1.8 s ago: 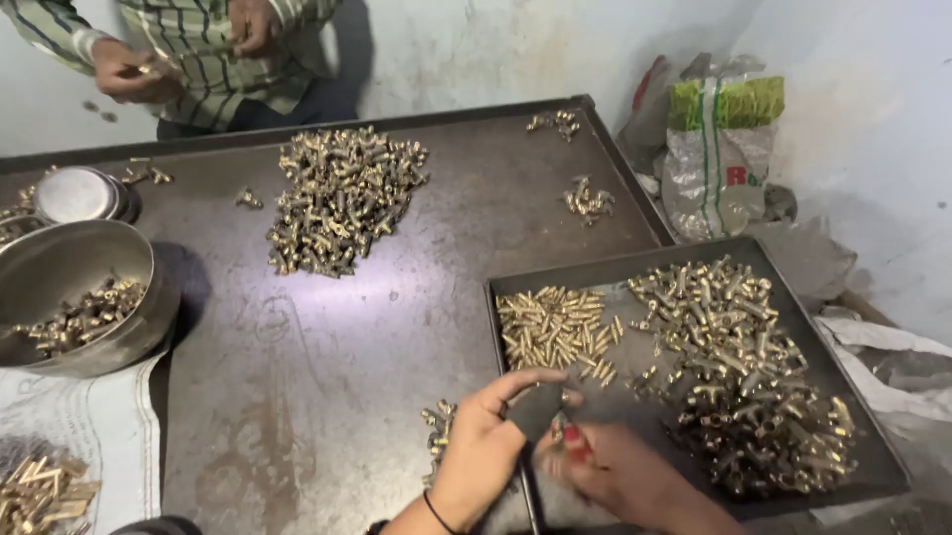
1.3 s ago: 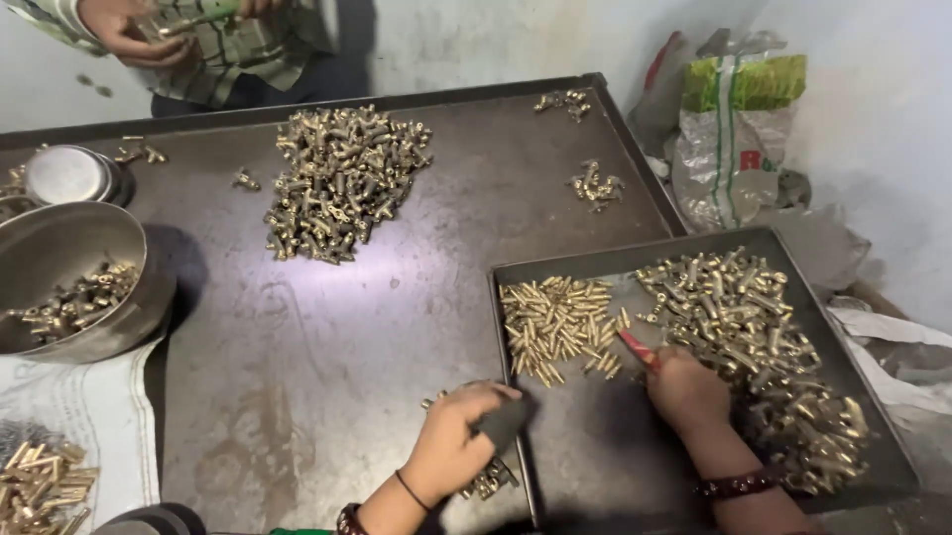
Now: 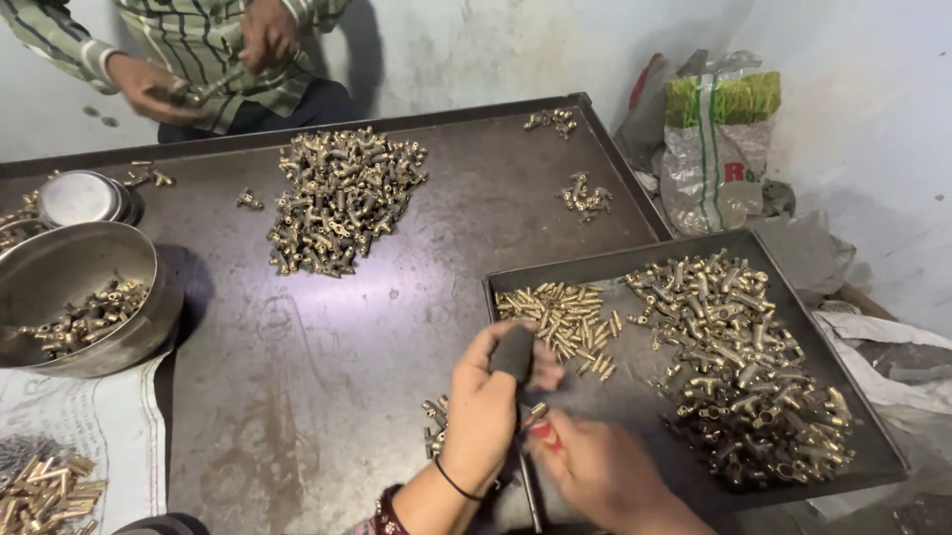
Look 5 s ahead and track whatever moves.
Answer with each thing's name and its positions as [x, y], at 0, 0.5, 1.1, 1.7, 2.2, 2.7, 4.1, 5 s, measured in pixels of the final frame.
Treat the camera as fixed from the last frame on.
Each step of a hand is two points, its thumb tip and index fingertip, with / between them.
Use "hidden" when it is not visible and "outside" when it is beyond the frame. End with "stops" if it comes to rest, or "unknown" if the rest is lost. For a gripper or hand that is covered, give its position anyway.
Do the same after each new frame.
red-handled tool: [544, 432] [567, 438] [601, 320] [567, 422] [521, 446] [541, 490] [547, 417] [522, 450]
left hand: [519, 344]/[535, 329] [538, 375]/[559, 376] [519, 379]/[519, 339] [517, 386]/[526, 367] [521, 347]/[534, 350] [545, 385]/[577, 397] [506, 380]/[511, 344] [526, 348]/[546, 348]
right hand: [528, 475]/[527, 442] [551, 462]/[554, 466] [602, 341]/[609, 337] [564, 453]/[578, 451] [524, 477]/[524, 463] [517, 483]/[508, 478] [549, 447]/[546, 423] [515, 460]/[527, 446]

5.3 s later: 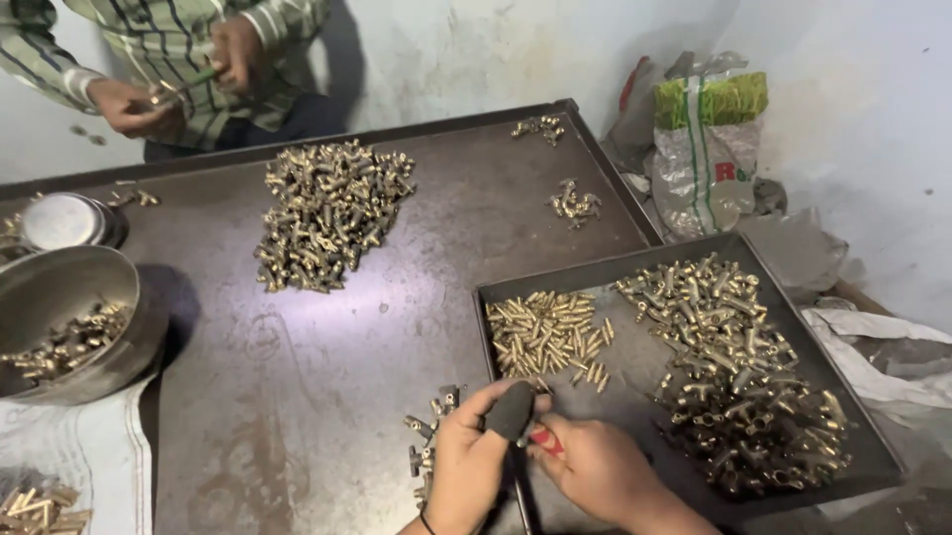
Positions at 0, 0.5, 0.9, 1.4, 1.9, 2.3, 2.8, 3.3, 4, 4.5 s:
red-handled tool: [544, 440] [618, 381] [585, 409] [552, 444] [526, 472] [567, 427] [659, 358] [583, 417] [531, 461] [537, 504]
left hand: [517, 405]/[531, 387] [495, 415]/[498, 418] [516, 411]/[541, 406] [510, 402]/[521, 380] [504, 360]/[530, 377] [544, 393]/[554, 364] [504, 438]/[512, 421] [503, 405]/[529, 405] [479, 386]/[511, 399] [550, 406]/[580, 413]
right hand: [538, 442]/[546, 427] [653, 390]/[654, 395] [573, 415]/[574, 388] [546, 471]/[552, 454] [509, 479]/[513, 460] [546, 452]/[553, 452] [680, 367]/[690, 367] [559, 425]/[546, 399] [545, 478]/[536, 443] [538, 462]/[546, 464]

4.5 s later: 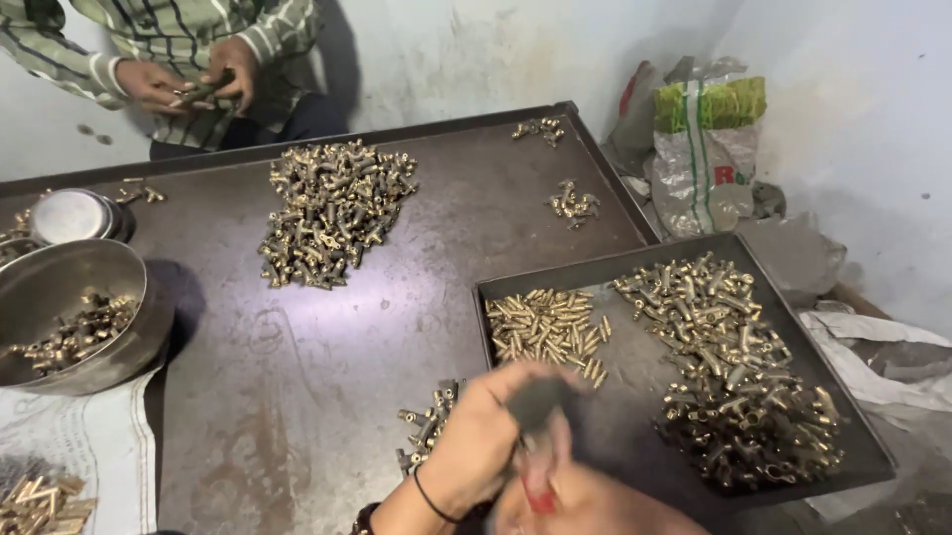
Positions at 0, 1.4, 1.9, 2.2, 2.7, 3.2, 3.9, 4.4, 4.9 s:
red-handled tool: [537, 490] [687, 344] [557, 416] [554, 427] [516, 493] [563, 426] [633, 346] [554, 425] [527, 510]
left hand: [550, 389]/[579, 397] [515, 419]/[530, 426] [502, 405]/[521, 407] [504, 412]/[510, 395] [496, 376]/[518, 392] [530, 393]/[543, 374] [489, 396]/[507, 399] [507, 385]/[521, 383] [542, 431]/[571, 447]
right hand: [539, 450]/[547, 452] [687, 365]/[715, 366] [546, 431]/[555, 402] [554, 452]/[563, 432] [498, 506]/[494, 500] [543, 445]/[553, 449] [640, 366]/[654, 365] [554, 448]/[561, 427] [515, 492]/[511, 489]

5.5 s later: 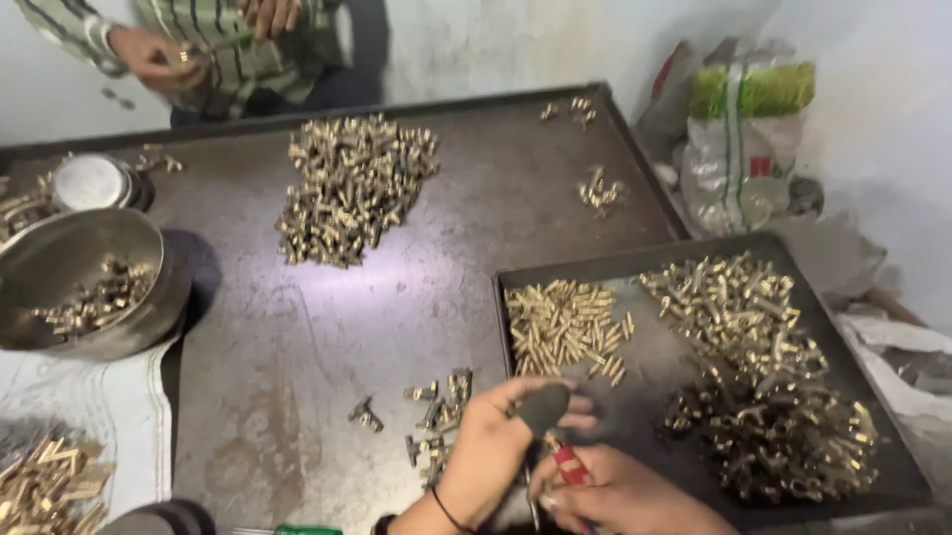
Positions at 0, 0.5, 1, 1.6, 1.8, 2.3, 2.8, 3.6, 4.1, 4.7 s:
red-handled tool: [570, 465] hidden hidden [615, 517] [637, 443] [665, 443] [647, 447] [657, 362] [609, 387] [554, 498]
brass T-shaped valve: [366, 415] [366, 415] [366, 415] [366, 415] [366, 415] [366, 415] [373, 425] [317, 389] [284, 385] [284, 385]
bunch of small black parts: hidden hidden hidden [554, 509] [564, 464] [610, 435] [597, 439] [636, 376] [583, 397] [509, 434]
left hand: [554, 395]/[574, 391] [521, 408]/[525, 388] [593, 397]/[584, 387] [530, 515]/[532, 507] [510, 507]/[520, 481] [344, 404]/[355, 393] [358, 424]/[371, 417] [314, 402]/[302, 398] [451, 425]/[455, 389] [496, 449]/[503, 448]
right hand: [555, 507]/[543, 507] outside/[630, 525] outside/[737, 531] [594, 504]/[576, 485] [602, 467]/[595, 458] [636, 454]/[634, 444] [621, 458]/[618, 447] [644, 369]/[649, 350] [582, 405]/[582, 387] [541, 455]/[533, 421]

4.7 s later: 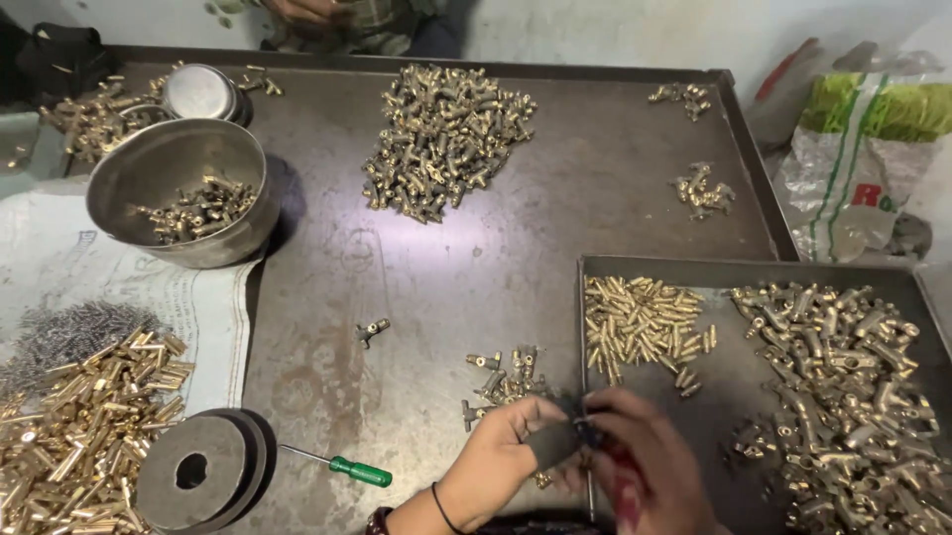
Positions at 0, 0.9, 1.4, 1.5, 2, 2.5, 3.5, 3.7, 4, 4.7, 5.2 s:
red-handled tool: [625, 498] [687, 455] [663, 451] [662, 455] [706, 434] [632, 376] [687, 441] [612, 479] [673, 430] [619, 457] [649, 481]
brass T-shaped valve: hidden hidden hidden hidden [464, 394] [390, 338] stops
bunch of small black parts: [583, 422] [638, 446] [624, 445] [622, 447] [657, 424] [654, 420] [643, 408] [581, 432] [617, 437] [592, 435] [618, 458]
left hand: [566, 433]/[571, 433] [457, 376]/[463, 371] [479, 357]/[485, 357] [476, 361]/[486, 360] [454, 405]/[466, 386] [368, 363]/[366, 326] [556, 422]/[564, 408] [555, 431]/[563, 439] [583, 418]/[585, 419] [582, 444]/[583, 453] [515, 324]/[531, 310]
right hand: [618, 452]/[613, 415] [657, 459]/[654, 449] [644, 461]/[643, 446] [643, 460]/[642, 444] [685, 439]/[687, 429] [635, 381]/[647, 383] [651, 420]/[657, 395] [596, 452]/[584, 426] [628, 437]/[625, 430] [605, 470]/[608, 437] [630, 473]/[640, 458]

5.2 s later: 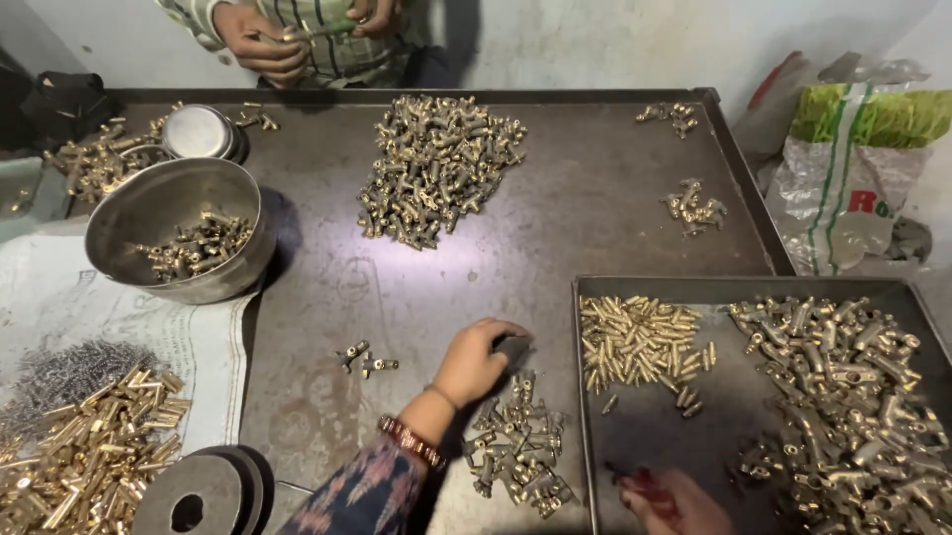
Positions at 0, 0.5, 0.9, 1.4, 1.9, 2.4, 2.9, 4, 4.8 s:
red-handled tool: [654, 498] [649, 505] [680, 498] [617, 411] [661, 439] [619, 497] [693, 456] [693, 428] [646, 433]
brass T-shaped valve: hidden hidden [519, 363] [452, 350] [378, 335] stops
bunch of small black parts: [622, 476] [627, 483] [641, 474] hidden hidden hidden [648, 442] [662, 443] hidden
left hand: [507, 346]/[521, 331] [521, 364]/[525, 372] [515, 374]/[522, 363] [418, 368]/[419, 342] [586, 435]/[595, 409] [582, 473]/[589, 475] [450, 415]/[463, 398] [419, 364]/[410, 356] [563, 446]/[586, 406]
right hand: [635, 491]/[644, 474] [637, 512]/[643, 501] [654, 500]/[657, 485] [634, 414]/[617, 389] [632, 444]/[625, 432] [613, 494]/[613, 470] [670, 453]/[671, 441] [661, 419]/[666, 414] [620, 431]/[612, 424]

